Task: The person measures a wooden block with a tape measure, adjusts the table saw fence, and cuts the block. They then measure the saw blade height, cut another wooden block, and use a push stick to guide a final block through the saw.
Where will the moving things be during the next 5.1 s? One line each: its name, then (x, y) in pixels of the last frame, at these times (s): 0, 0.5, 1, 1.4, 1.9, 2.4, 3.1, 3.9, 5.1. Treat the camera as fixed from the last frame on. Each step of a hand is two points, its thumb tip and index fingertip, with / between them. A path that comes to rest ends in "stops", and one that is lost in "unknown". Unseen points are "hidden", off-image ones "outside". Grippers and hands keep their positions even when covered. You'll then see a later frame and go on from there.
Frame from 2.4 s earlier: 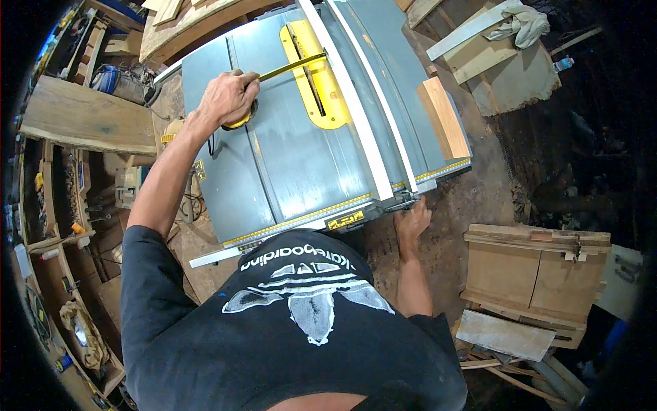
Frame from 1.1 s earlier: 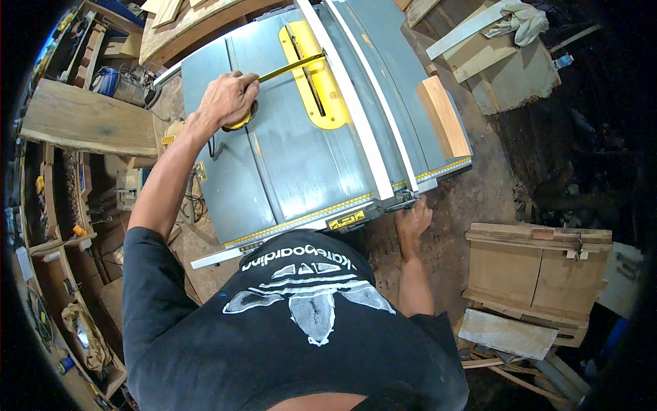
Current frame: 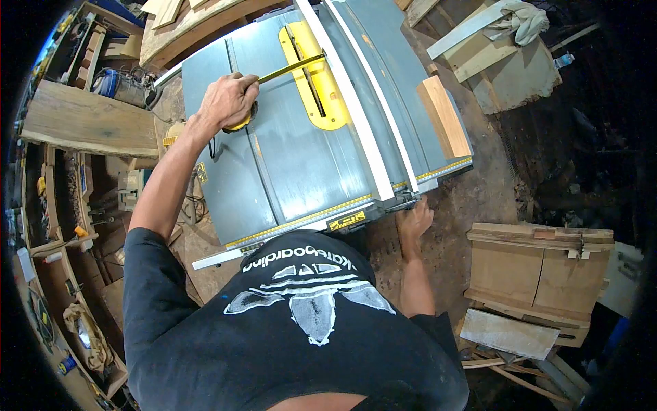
yellow and black tape measure: (240, 114) (240, 114) (240, 114) (240, 114) (241, 113) (240, 112) (224, 186) stops
wooden block: (445, 117) (445, 117) (445, 117) (445, 117) (445, 117) (445, 117) (445, 117) (342, 146) (344, 147)
left hand: (255, 86)/(253, 80) (255, 85)/(254, 80) (254, 85)/(254, 80) (254, 85)/(255, 80) (254, 85)/(255, 80) (254, 85)/(256, 79) (212, 157)/(206, 147) (255, 173)/(235, 150) (353, 192)/(326, 150)
right hand: (402, 210)/(415, 200) (401, 210)/(414, 201) (400, 210)/(415, 198) (401, 211)/(415, 199) (420, 199)/(419, 189) (450, 160)/(446, 157) (468, 172)/(481, 170) (337, 195)/(350, 166) (388, 209)/(382, 169)

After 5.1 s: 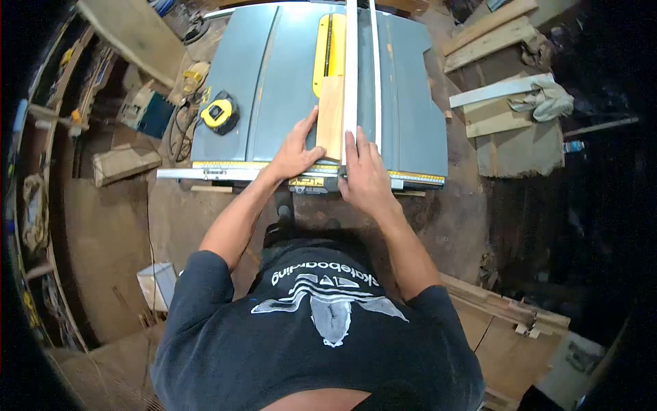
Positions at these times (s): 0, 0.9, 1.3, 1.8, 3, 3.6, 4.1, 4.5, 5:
wooden block: (331, 116) (333, 116) (333, 115) (334, 115) (331, 124) (316, 116) (318, 119) (320, 122) (322, 124)

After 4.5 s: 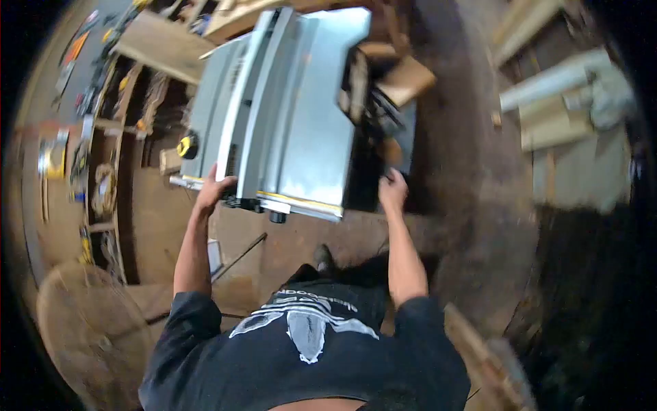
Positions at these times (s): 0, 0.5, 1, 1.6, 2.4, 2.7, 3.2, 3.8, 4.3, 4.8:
yellow and black tape measure: (188, 146) (188, 146) (188, 146) (188, 146) (187, 132) stops
wooden block: (230, 151) (230, 153) (234, 159) (225, 152) (205, 147) stops
left hand: (233, 179)/(229, 166) (214, 183)/(217, 170) (216, 183)/(216, 172) (209, 183)/(206, 164) (181, 144)/(176, 130) (156, 173)/(155, 168) (199, 177)/(204, 177) (208, 228)/(213, 223) (268, 309)/(273, 300) (355, 262)/(354, 251)
right hand: (382, 176)/(389, 168) (235, 193)/(228, 178) (255, 228)/(263, 221) (270, 192)/(269, 190) (249, 193)/(253, 187) (243, 189)/(247, 184) (277, 198)/(276, 196) (258, 255)/(271, 249) (324, 337)/(337, 338) (359, 334)/(360, 333)

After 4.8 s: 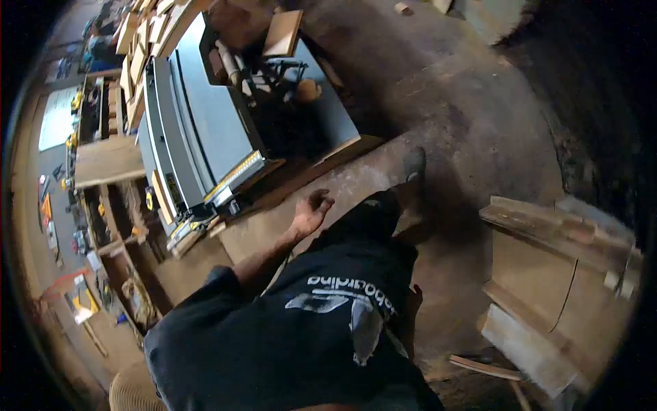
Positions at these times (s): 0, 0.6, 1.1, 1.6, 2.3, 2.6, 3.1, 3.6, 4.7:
left hand: (330, 203)/(327, 194) (370, 116)/(357, 121) outside unknown
right hand: (408, 281)/(411, 279) (493, 179)/(492, 181) (483, 17)/(481, 16) outside outside (124, 6)/(125, 7) (130, 41)/(132, 42) (133, 45)/(134, 45) (122, 46)/(123, 46)

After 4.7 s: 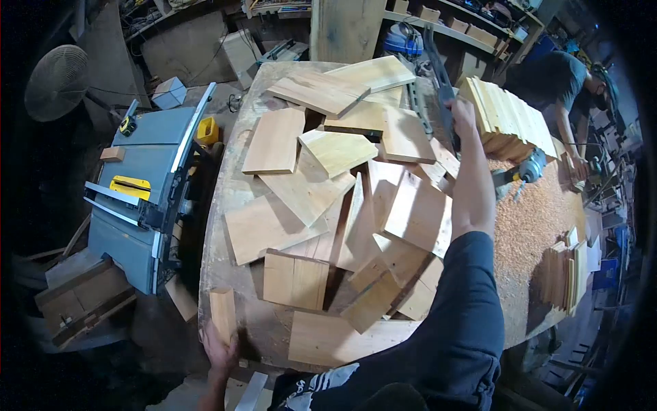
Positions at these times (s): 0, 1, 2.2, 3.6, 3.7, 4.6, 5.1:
wooden block: (112, 154) (112, 154) (112, 154) (116, 151) (117, 144) stops
wooden block: (223, 316) (140, 380) (60, 270) (94, 174) (94, 175) (98, 183) (100, 184)
black push stick: (442, 84) (133, 371) (56, 274) (76, 185) (75, 184) (81, 186) (83, 182)
left hand: (234, 335)/(213, 319) (136, 391)/(139, 378) (55, 277)/(58, 270) (105, 153)/(107, 144) (106, 147)/(108, 138) (94, 174)/(99, 175) (123, 157)/(128, 166)
right hand: (447, 103)/(447, 104) (126, 364)/(124, 355) (63, 290)/(65, 286) (85, 174)/(84, 181) (86, 173)/(85, 179) (89, 182)/(93, 188) (91, 183)/(94, 189)

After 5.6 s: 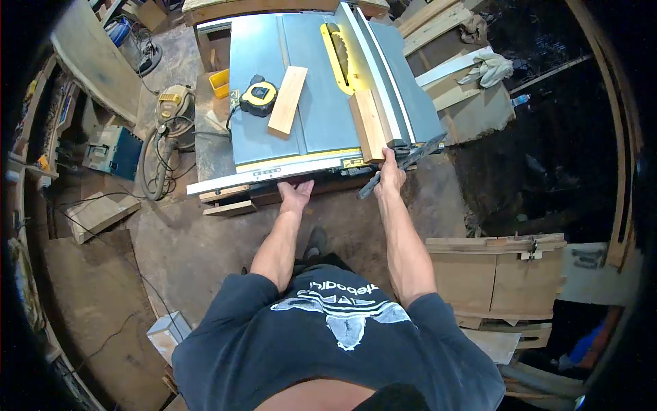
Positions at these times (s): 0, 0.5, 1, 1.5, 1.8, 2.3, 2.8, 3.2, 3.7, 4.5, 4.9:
wooden block: (368, 125) (368, 125) (368, 126) (368, 123) (368, 123) (369, 122) (370, 113) (369, 110) (362, 106) (356, 92) (353, 84)
black push stick: (401, 164) (400, 166) (398, 164) (401, 162) (400, 160) (406, 159) (418, 217) (425, 190) (407, 176) (401, 158) (398, 145)
left hand: (278, 170)/(294, 170) (279, 170)/(294, 175) (277, 168)/(294, 167) (275, 169)/(294, 169) (276, 173)/(294, 173) (364, 166)/(360, 138) (365, 147)/(359, 118) (363, 142)/(358, 116) (363, 138)/(357, 113) (357, 129)/(355, 105) (354, 130)/(352, 105)
right hand: (386, 148)/(384, 160) (385, 146)/(382, 159) (381, 142)/(384, 155) (379, 140)/(382, 158) (380, 140)/(383, 155) (380, 141)/(381, 156) (402, 246)/(405, 230) (444, 254)/(452, 225) (435, 225)/(433, 194) (426, 204)/(426, 172) (425, 193)/(424, 163)

